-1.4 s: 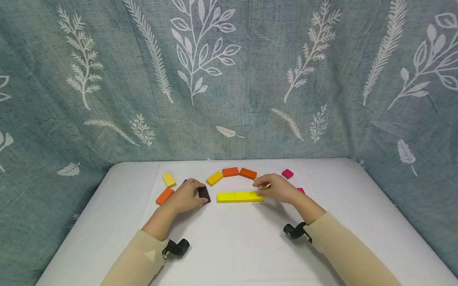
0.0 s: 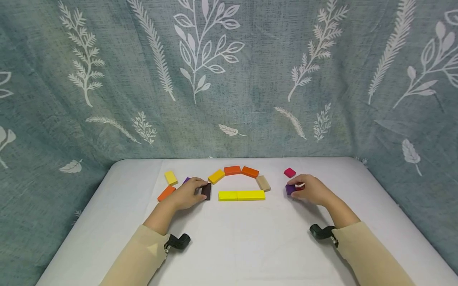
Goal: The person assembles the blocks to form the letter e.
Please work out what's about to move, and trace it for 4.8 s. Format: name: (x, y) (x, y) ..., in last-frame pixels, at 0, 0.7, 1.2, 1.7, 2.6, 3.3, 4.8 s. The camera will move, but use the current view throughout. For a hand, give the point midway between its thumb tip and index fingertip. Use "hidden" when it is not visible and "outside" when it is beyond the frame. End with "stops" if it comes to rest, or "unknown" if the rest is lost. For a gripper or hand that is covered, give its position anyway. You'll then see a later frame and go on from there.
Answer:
small purple square block: (291, 189) (242, 187) (221, 189) (214, 194) stops
right hand: (291, 188) (245, 186) (225, 188) (218, 193) (220, 195) stops

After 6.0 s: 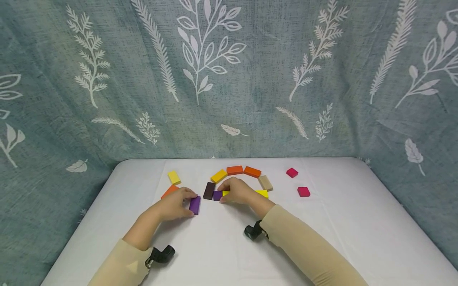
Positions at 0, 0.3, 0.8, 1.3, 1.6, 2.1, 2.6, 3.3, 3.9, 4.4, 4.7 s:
purple rectangular block: (195, 205) (199, 209) (206, 210) stops
left hand: (203, 203) (207, 208) (214, 208) (216, 208) (216, 208) (217, 208) (216, 206) (188, 176) (183, 174) stops

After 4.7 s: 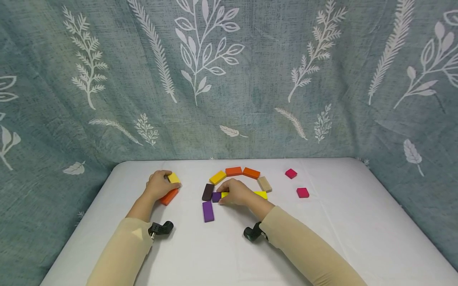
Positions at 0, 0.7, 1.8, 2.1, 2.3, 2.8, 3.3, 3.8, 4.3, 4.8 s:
pale yellow rectangular block: (173, 179) (187, 192) (209, 225) (214, 230) stops
left hand: (183, 177) (197, 190) (219, 223) (223, 228) stops
right hand: (223, 196) (224, 196) (233, 194) (235, 195) (235, 194) (235, 194) (240, 194) (240, 194) (240, 194) (245, 191)

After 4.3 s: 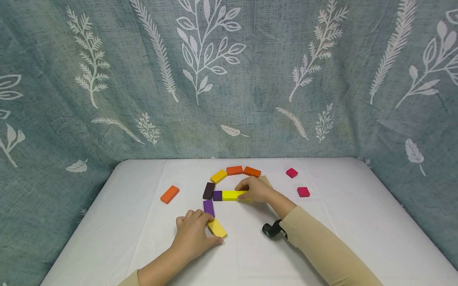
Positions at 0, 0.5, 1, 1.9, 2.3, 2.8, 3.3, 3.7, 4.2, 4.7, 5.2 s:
orange rectangular block: (170, 194) (170, 194) (170, 194) (170, 194) (170, 194) (172, 195) (175, 203) (174, 209) (177, 211) (195, 212) (227, 220)
left hand: (224, 228) (224, 227) (223, 224) (187, 190) (182, 186) (181, 189) (184, 197) (183, 203) (186, 209) (205, 210) (235, 217)
right hand: (241, 193) (246, 190) (258, 190) unknown

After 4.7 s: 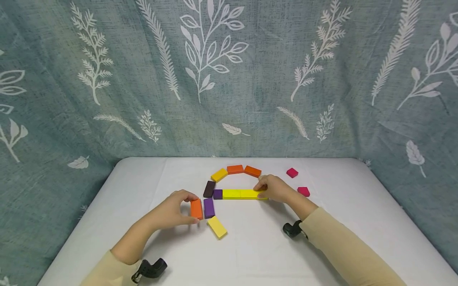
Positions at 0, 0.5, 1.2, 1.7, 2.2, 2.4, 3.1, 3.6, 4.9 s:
orange rectangular block: (196, 209) (228, 218) (238, 224) (241, 226) (244, 231) (244, 235) (240, 238) stops
left hand: (205, 208) (235, 216) (245, 223) (249, 223) (247, 226) (246, 231) (240, 236) stops
right hand: (260, 191) (260, 192) (260, 191) (261, 191) (261, 191) (261, 191) (260, 191) (260, 191) (280, 185)

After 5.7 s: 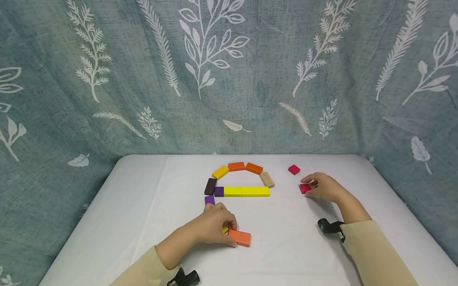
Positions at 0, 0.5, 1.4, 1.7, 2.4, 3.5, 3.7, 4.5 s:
small crimson square block: (305, 188) (305, 190) (285, 213) (274, 225) (264, 235) (261, 237) (259, 239) (257, 239)
right hand: (305, 188) (305, 190) (286, 213) (276, 223) (267, 233) (264, 236) (263, 237) (260, 236)

